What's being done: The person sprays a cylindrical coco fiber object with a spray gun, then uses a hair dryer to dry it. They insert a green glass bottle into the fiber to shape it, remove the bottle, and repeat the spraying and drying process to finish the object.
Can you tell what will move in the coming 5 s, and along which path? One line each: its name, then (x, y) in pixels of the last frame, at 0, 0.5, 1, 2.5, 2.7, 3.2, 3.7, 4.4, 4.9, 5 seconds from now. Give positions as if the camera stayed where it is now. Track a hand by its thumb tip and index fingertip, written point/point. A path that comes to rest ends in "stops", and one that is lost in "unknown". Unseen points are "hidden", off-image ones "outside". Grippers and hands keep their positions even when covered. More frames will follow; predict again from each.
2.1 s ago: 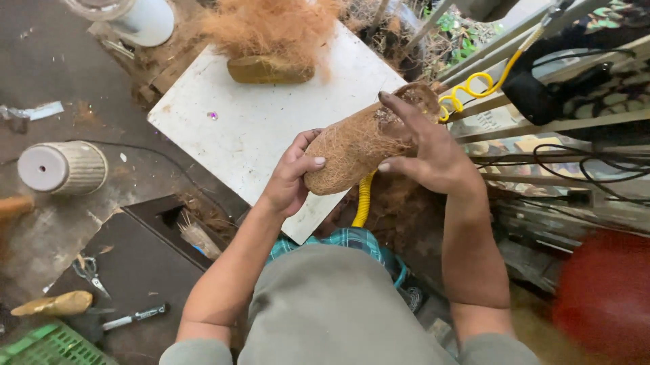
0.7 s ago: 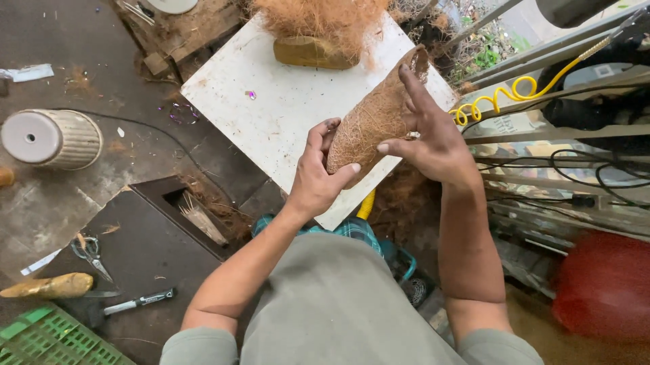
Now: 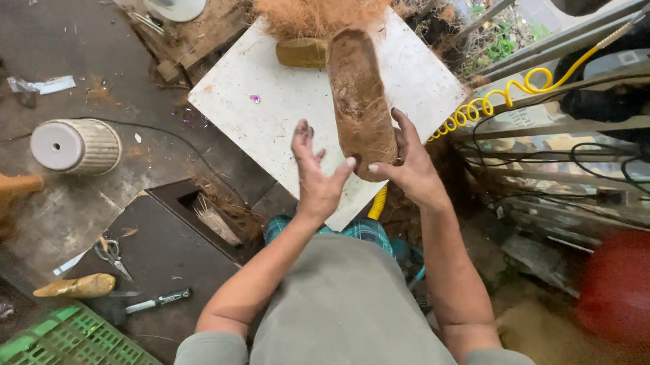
brown coco fiber slipper: (362, 103) (343, 140) (314, 132) (283, 112) (289, 111) (306, 121) (311, 118) (327, 100) (349, 111) (350, 117)
green glass bottle: hidden hidden (362, 141) (351, 142) (367, 130) (344, 116) (356, 113) (399, 100) (433, 63) (428, 61)
left hand: (357, 162)/(310, 122) (338, 142)/(338, 153) (268, 124)/(290, 163) (245, 130)/(282, 141) (253, 125)/(297, 130) (258, 130)/(320, 123) (243, 123)/(316, 115) (239, 108)/(312, 99) (269, 110)/(317, 131) (282, 115)/(320, 138)
right hand: (371, 169)/(396, 111) (380, 167)/(374, 125) (411, 115)/(414, 100) (351, 169)/(368, 141) (361, 160)/(384, 129) (356, 168)/(365, 114) (372, 170)/(395, 110) (411, 155)/(433, 114) (380, 119)/(412, 86) (376, 113)/(406, 85)

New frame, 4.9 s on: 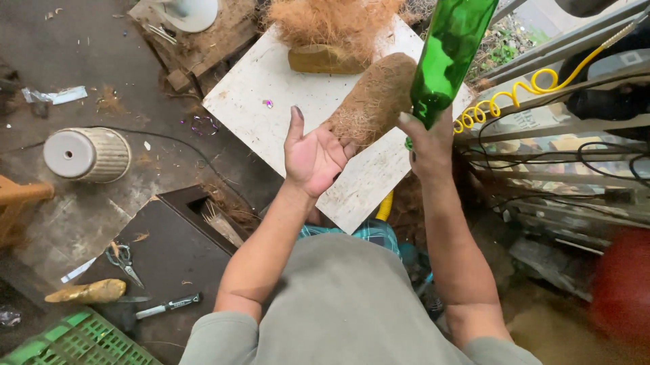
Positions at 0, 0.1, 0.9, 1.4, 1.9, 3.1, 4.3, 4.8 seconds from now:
brown coco fiber slipper: (368, 103) (366, 110) (351, 123) (349, 119) (357, 111) (338, 161) (317, 168) (303, 154)
green glass bottle: (449, 56) (444, 54) (396, 112) (398, 116) (435, 107) (379, 160) (395, 94) (359, 59)
left hand: (289, 104)/(336, 124) (300, 110)/(338, 132) (282, 121)/(347, 133) (273, 114)/(343, 121) (325, 116)/(350, 109) (328, 186)/(328, 173) (310, 189)/(311, 174) (310, 177)/(303, 172)
right hand: (395, 113)/(425, 81) (391, 108)/(420, 80) (395, 171)/(429, 126) (396, 178)/(430, 130) (418, 162)/(432, 142) (388, 159)/(400, 149) (400, 117)/(387, 86) (354, 76)/(364, 55)

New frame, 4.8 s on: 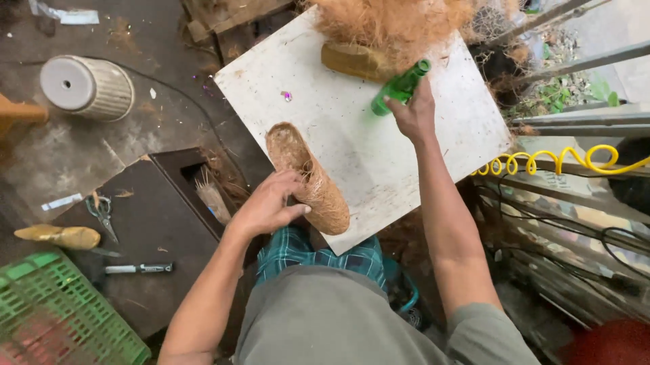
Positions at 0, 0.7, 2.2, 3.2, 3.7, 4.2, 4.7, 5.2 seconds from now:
brown coco fiber slipper: (309, 178) (313, 177) (372, 207) (366, 206) (364, 204) (353, 246) (345, 270) (345, 274)
green glass bottle: (399, 88) (382, 102) (382, 102) (382, 102) (382, 102) (382, 102) (382, 102) hidden
left hand: (310, 207)/(304, 197) (310, 202)/(300, 197) (367, 255)/(346, 177) (369, 254)/(332, 188) (369, 251)/(329, 194) (345, 278)/(333, 224) (342, 271)/(355, 251) (346, 269)/(351, 264)
right hand: (387, 97)/(405, 76) (376, 107)/(398, 83) (371, 234)/(389, 215) (358, 242)/(384, 220) (361, 236)/(378, 227) (358, 254)/(368, 248) (360, 280)/(364, 259) (359, 284)/(359, 263)

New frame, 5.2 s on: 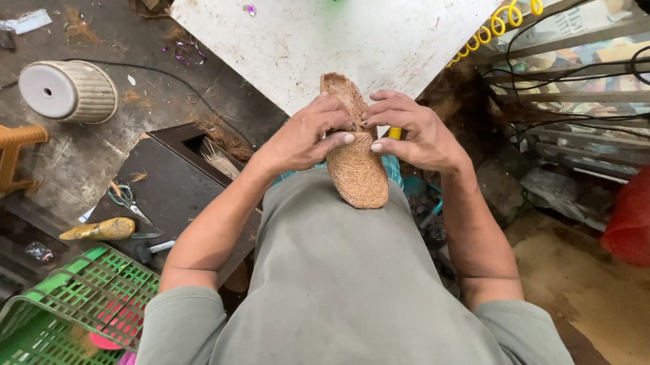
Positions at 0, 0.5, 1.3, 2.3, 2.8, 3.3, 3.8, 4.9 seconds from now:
brown coco fiber slipper: (353, 142) (359, 140) (377, 143) (408, 117) (404, 124) (411, 100) (408, 89) (387, 71)
left hand: (353, 135)/(358, 134) (355, 136)/(358, 135) (379, 141)/(382, 136) (381, 164)/(372, 102) (379, 164)/(378, 104) (381, 145)/(374, 88) (383, 144)/(374, 81) (379, 115)/(361, 81)
right hand: (369, 145)/(365, 126) (371, 148)/(362, 135) (408, 148)/(398, 121) (406, 144)/(407, 118) (402, 141)/(409, 133) (376, 130)/(391, 119) (378, 122)/(390, 126) (400, 102)/(404, 90)

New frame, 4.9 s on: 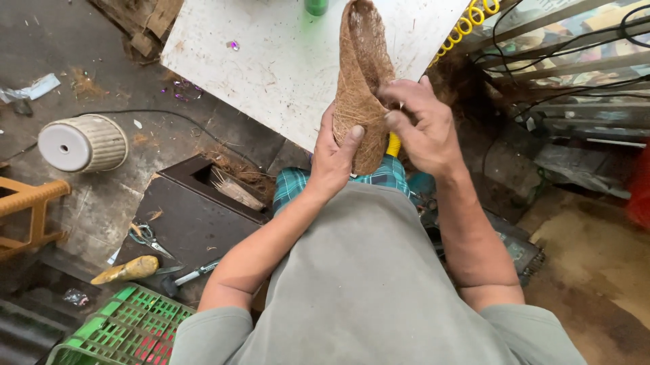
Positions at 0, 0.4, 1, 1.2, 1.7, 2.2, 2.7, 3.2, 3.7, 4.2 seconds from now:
brown coco fiber slipper: (364, 86) (371, 88) (359, 90) (365, 103) (376, 124) (363, 119) (326, 101) (327, 93) (342, 93) (334, 50)
left hand: (363, 128)/(343, 98) (364, 129)/(349, 98) (350, 125)/(340, 101) (341, 121)/(348, 105) (346, 132)/(355, 108) (298, 87)/(336, 81) (289, 76)/(302, 54) (288, 70)/(316, 47) (306, 65)/(304, 45) (276, 53)/(278, 41)
right hand: (381, 114)/(383, 102) (372, 114)/(380, 119) (383, 112)/(373, 88) (401, 115)/(390, 98) (376, 159)/(380, 151) (377, 139)/(380, 133) (364, 118)/(356, 103) (356, 88)/(358, 91) (364, 75)/(363, 75) (379, 73)/(374, 53)

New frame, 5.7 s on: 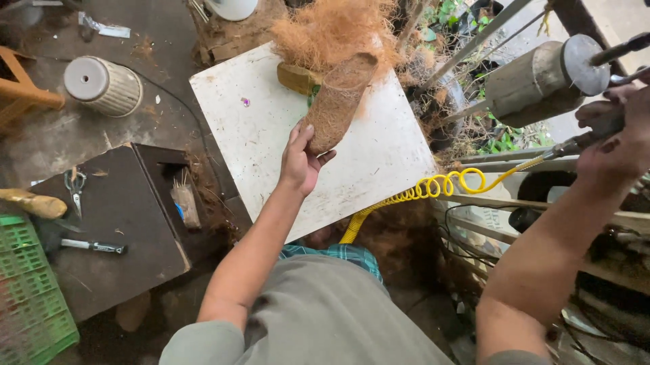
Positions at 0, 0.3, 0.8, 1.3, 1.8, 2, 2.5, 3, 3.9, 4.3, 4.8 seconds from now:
brown coco fiber slipper: (338, 103) (345, 91) (365, 70) (380, 69) (391, 75) (388, 75) (394, 74) (397, 83) (404, 102) (407, 99) (408, 105)
metal spray gun with canister: (574, 81) (597, 80) (629, 92) (649, 85) outside (649, 105) (421, 184) (417, 185) (443, 174) (447, 186) (450, 189)
left hand: (311, 128)/(309, 117) (315, 113)/(320, 104) (331, 96)/(338, 92) (348, 100)/(351, 90) (351, 105)/(362, 99) (345, 107)/(358, 103) (350, 100)/(366, 107) (354, 108)/(369, 114) (361, 124)/(371, 120) (367, 129)/(359, 101) (370, 138)/(365, 100)
right hand: (643, 88)/(620, 80) outside/(628, 73) outside outside outside outside (435, 198)/(420, 200) (428, 194)/(415, 205) (465, 177)/(440, 185) (462, 188)/(439, 191) (466, 183)/(450, 197)

